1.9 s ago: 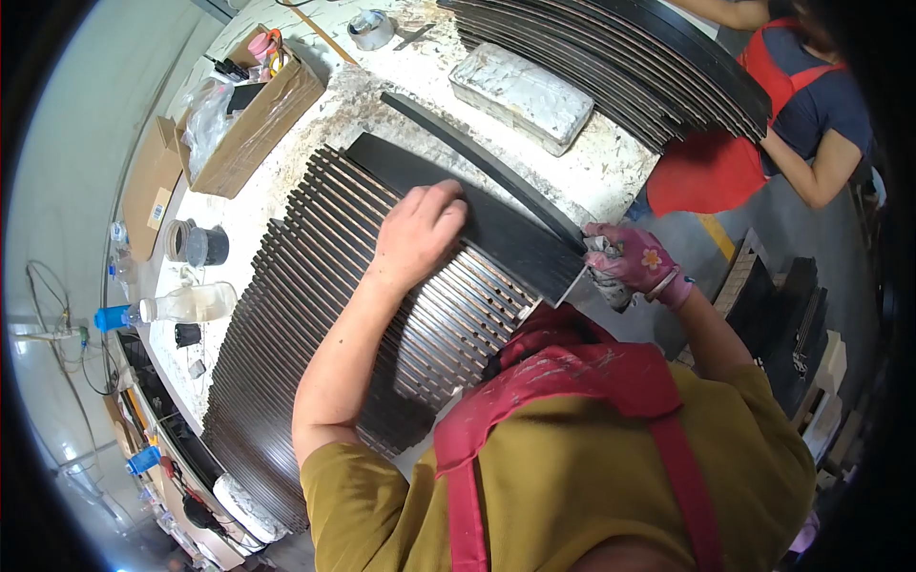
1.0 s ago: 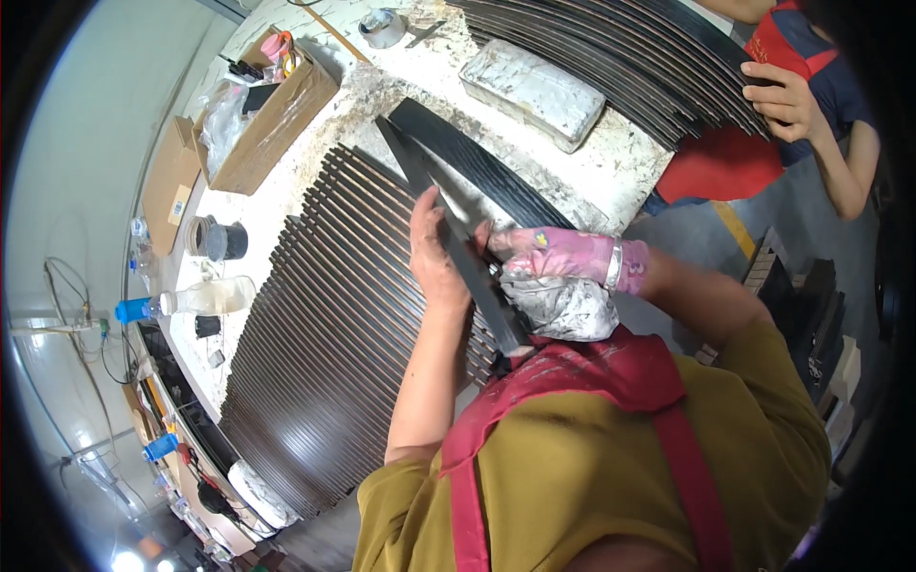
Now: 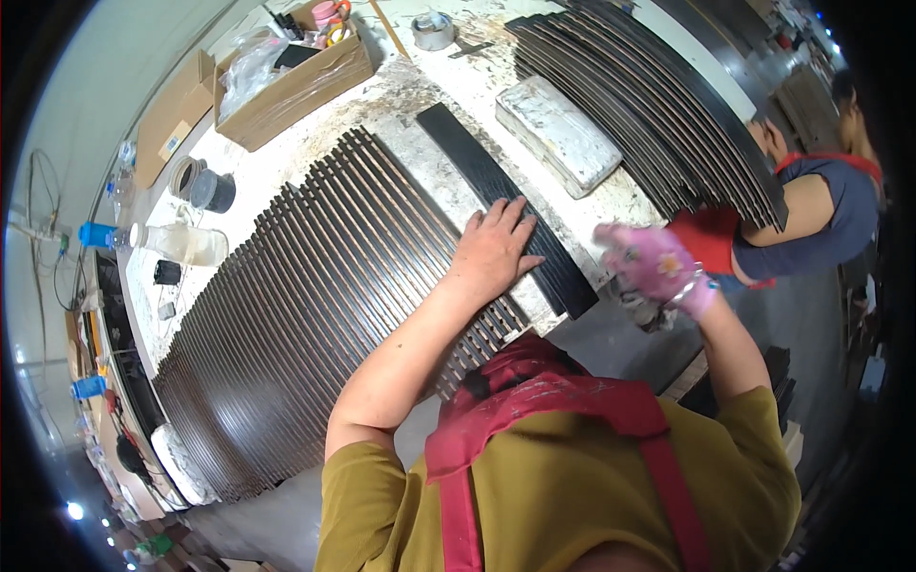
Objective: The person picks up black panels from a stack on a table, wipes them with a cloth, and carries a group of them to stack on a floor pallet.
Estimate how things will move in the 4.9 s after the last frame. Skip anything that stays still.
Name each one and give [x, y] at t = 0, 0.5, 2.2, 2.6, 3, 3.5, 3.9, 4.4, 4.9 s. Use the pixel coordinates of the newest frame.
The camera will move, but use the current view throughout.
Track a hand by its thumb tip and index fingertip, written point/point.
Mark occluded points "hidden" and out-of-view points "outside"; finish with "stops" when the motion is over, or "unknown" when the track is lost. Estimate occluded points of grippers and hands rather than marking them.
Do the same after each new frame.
stained grey cloth: [641, 300] [483, 185] [425, 72] stops
pair of black panels: hidden hidden hidden [452, 231] [450, 213] [496, 197] [518, 189] [520, 188] [523, 201]
left hand: [537, 258]/[532, 214] [584, 285]/[581, 242] [425, 250]/[433, 199] [420, 247]/[410, 164] [429, 245]/[416, 174] [425, 167]/[442, 164] [463, 145]/[466, 139] [484, 152]/[466, 148] [433, 152]/[461, 146]
right hand: [607, 255]/[600, 226] [490, 199]/[469, 180] [528, 265]/[531, 212] [475, 304]/[484, 249] [487, 286]/[501, 229] [576, 273]/[563, 238] [594, 238]/[556, 231] [597, 226]/[564, 225] [620, 250]/[577, 229]

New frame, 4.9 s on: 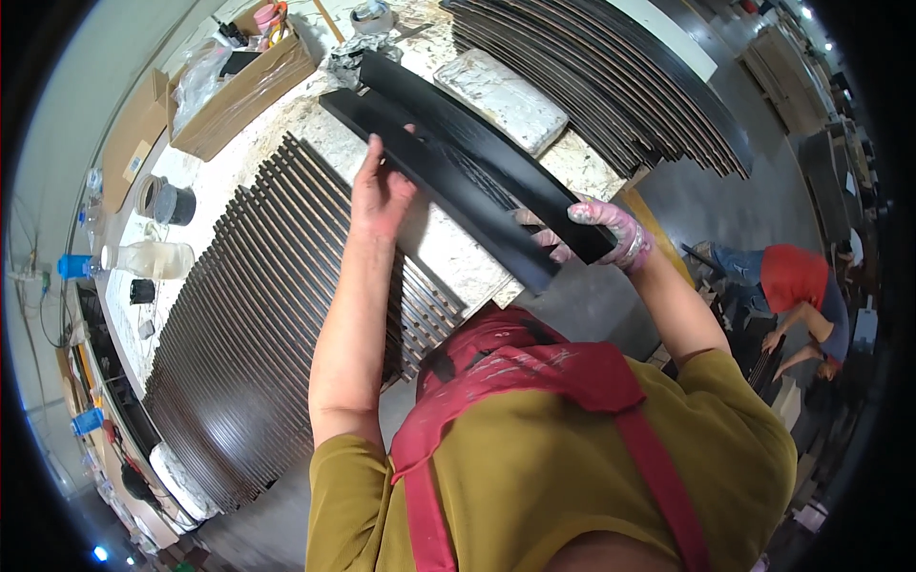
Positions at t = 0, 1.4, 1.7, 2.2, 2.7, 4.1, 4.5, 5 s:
pair of black panels: [465, 172] [440, 149] [431, 146] [416, 162] stops
bundle of black panels: hidden hidden [362, 215] [368, 224] [382, 219] [367, 223] [367, 230] [380, 214]
left hand: [372, 135]/[400, 126] [430, 134]/[401, 135] [418, 139]/[401, 136] [383, 287]/[393, 208] [380, 263]/[412, 200] [418, 239]/[363, 217] stops
right hand: [569, 210]/[525, 194] [499, 229]/[498, 160] [477, 216]/[461, 149] [482, 213]/[461, 146] [481, 214]/[462, 145] [391, 199]/[359, 153] [311, 214]/[305, 151] [316, 191]/[319, 125]

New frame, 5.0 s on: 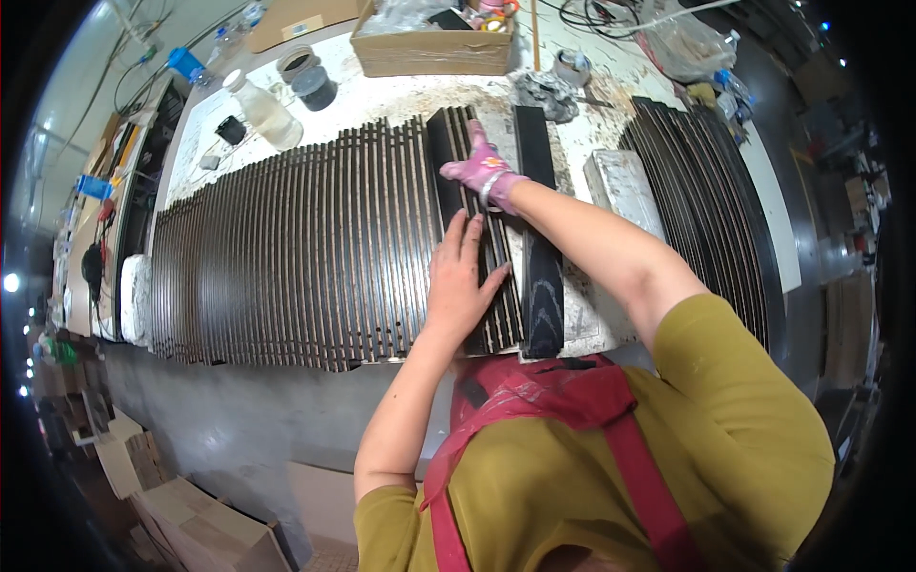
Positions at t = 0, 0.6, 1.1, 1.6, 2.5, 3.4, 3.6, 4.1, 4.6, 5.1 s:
stained grey cloth: [547, 94] [547, 94] [547, 94] [547, 94] [547, 94] [518, 83] [499, 91] [501, 128] stops
bundle of black panels: [475, 226] [545, 178] [570, 211] [548, 223] [489, 239] [507, 212] [497, 217] [501, 241] [500, 241] [493, 253]
left hand: [500, 268]/[474, 218] [566, 263]/[510, 197] [592, 271]/[536, 225] [548, 241]/[505, 217] [486, 250]/[480, 258] [526, 235]/[470, 179] [516, 233]/[460, 183] [488, 203]/[464, 174] [490, 194]/[465, 165] [509, 164]/[482, 155]
right hand: [441, 171]/[477, 121] [573, 105]/[552, 82] [572, 124]/[555, 122] [568, 145]/[562, 142] [531, 208]/[521, 209] [507, 97]/[509, 96] [493, 115]/[490, 102] [500, 151]/[485, 126] [498, 140]/[496, 124] [498, 131]/[501, 107]

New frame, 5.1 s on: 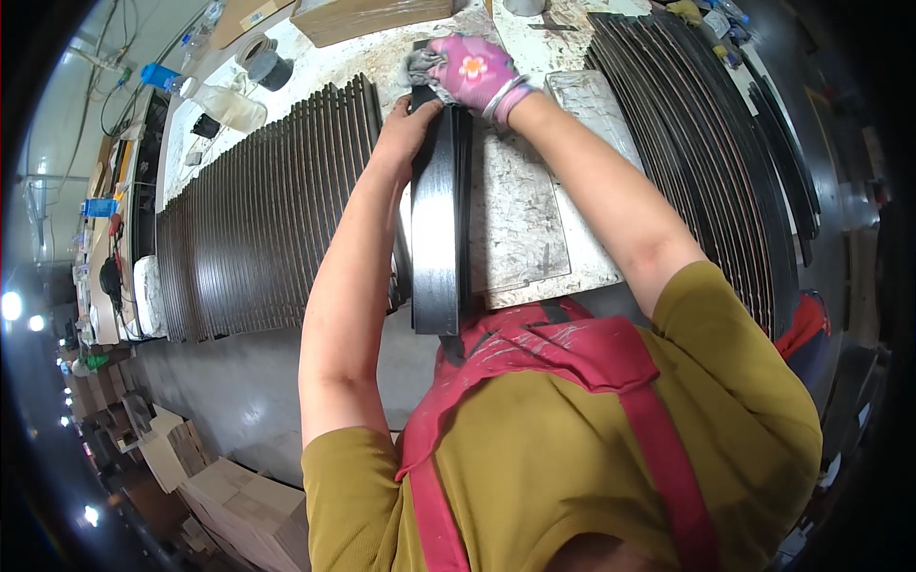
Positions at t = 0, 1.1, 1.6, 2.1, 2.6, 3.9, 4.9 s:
stained grey cloth: [425, 71] [420, 100] [403, 99] [397, 90] [421, 99] hidden [497, 85]
small bunch of black panels: [379, 186] [367, 184] [377, 179] [367, 164] [331, 160] [396, 150] [429, 163]
left hand: [444, 100]/[425, 96] [418, 219]/[370, 178] [397, 201]/[397, 170] [359, 172]/[331, 130] [309, 183]/[349, 176] [430, 189]/[348, 112] [399, 205]/[366, 186]
right hand: [425, 70]/[429, 46] [420, 118]/[412, 92] [421, 123]/[418, 101] [401, 119]/[393, 93] [422, 122]/[414, 94] [423, 46]/[390, 57] [427, 32]/[423, 35]

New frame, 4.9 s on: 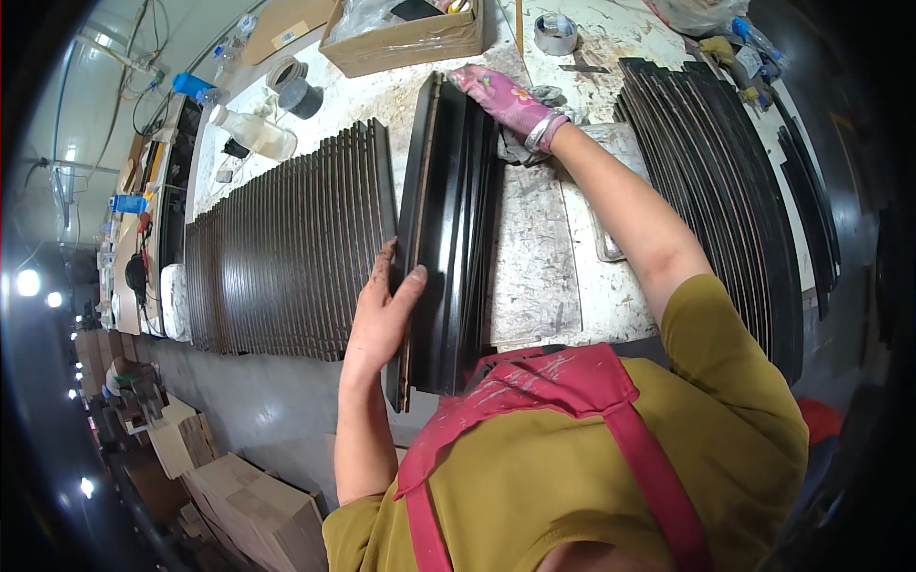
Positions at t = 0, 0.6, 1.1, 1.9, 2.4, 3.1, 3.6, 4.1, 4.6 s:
stained grey cloth: [527, 132] [527, 132] [537, 115] [512, 143] [429, 209] [449, 278] [570, 202] [581, 220] [581, 220]
small bunch of black panels: [451, 229] [448, 248] [448, 248] [448, 248] hidden hidden hidden hidden hidden
long black panel: [412, 236] [364, 244] [330, 274] [405, 219] [421, 229] [423, 219] [427, 218] [365, 282] [426, 259]
left hand: [420, 270]/[390, 243] [344, 258]/[388, 235] [306, 270]/[353, 231] [404, 187]/[412, 177] [434, 195]/[431, 176] [437, 194]/[437, 177] [436, 192]/[435, 176] [406, 240]/[364, 176] [451, 327]/[396, 277]
right hand: [452, 84]/[450, 82] [496, 67]/[494, 55] [535, 102]/[533, 87] [523, 98]/[513, 66] [444, 224]/[428, 193] [458, 299]/[438, 271] [530, 148]/[522, 122] [370, 108]/[368, 120] [449, 169]/[488, 161]

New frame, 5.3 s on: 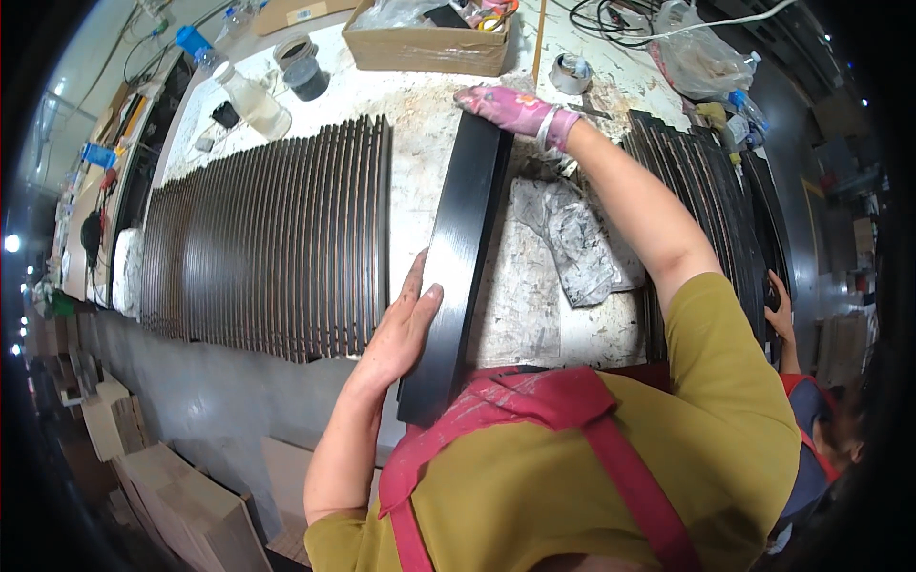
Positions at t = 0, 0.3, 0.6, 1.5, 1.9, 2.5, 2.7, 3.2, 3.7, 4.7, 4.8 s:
stained grey cloth: [572, 236] [572, 236] [564, 230] [460, 143] [539, 135] [450, 260] [231, 247] [209, 261] [214, 242] [269, 171] [291, 173]
clear plastic bottle: [255, 103] [255, 103] [255, 103] [255, 103] [255, 103] [255, 103] [255, 103] [255, 103] [255, 103] [281, 137] [261, 130]
left hand: [436, 288]/[419, 255] [438, 275]/[417, 246] [471, 293]/[456, 228] [474, 284]/[462, 222] [483, 279]/[465, 220] [380, 219]/[380, 212] [147, 208]/[153, 187] [204, 187]/[235, 168] [238, 119]/[237, 107] [255, 150]/[259, 111] [239, 134]/[254, 100]
right hand: [463, 107]/[455, 99] [471, 95]/[462, 95] [530, 213]/[531, 177] [460, 176]/[458, 160] [540, 91]/[545, 86] [484, 162]/[462, 151] [300, 177]/[300, 181] [229, 184]/[253, 182] [277, 181]/[272, 187] [341, 126]/[345, 111] [360, 136]/[363, 121]

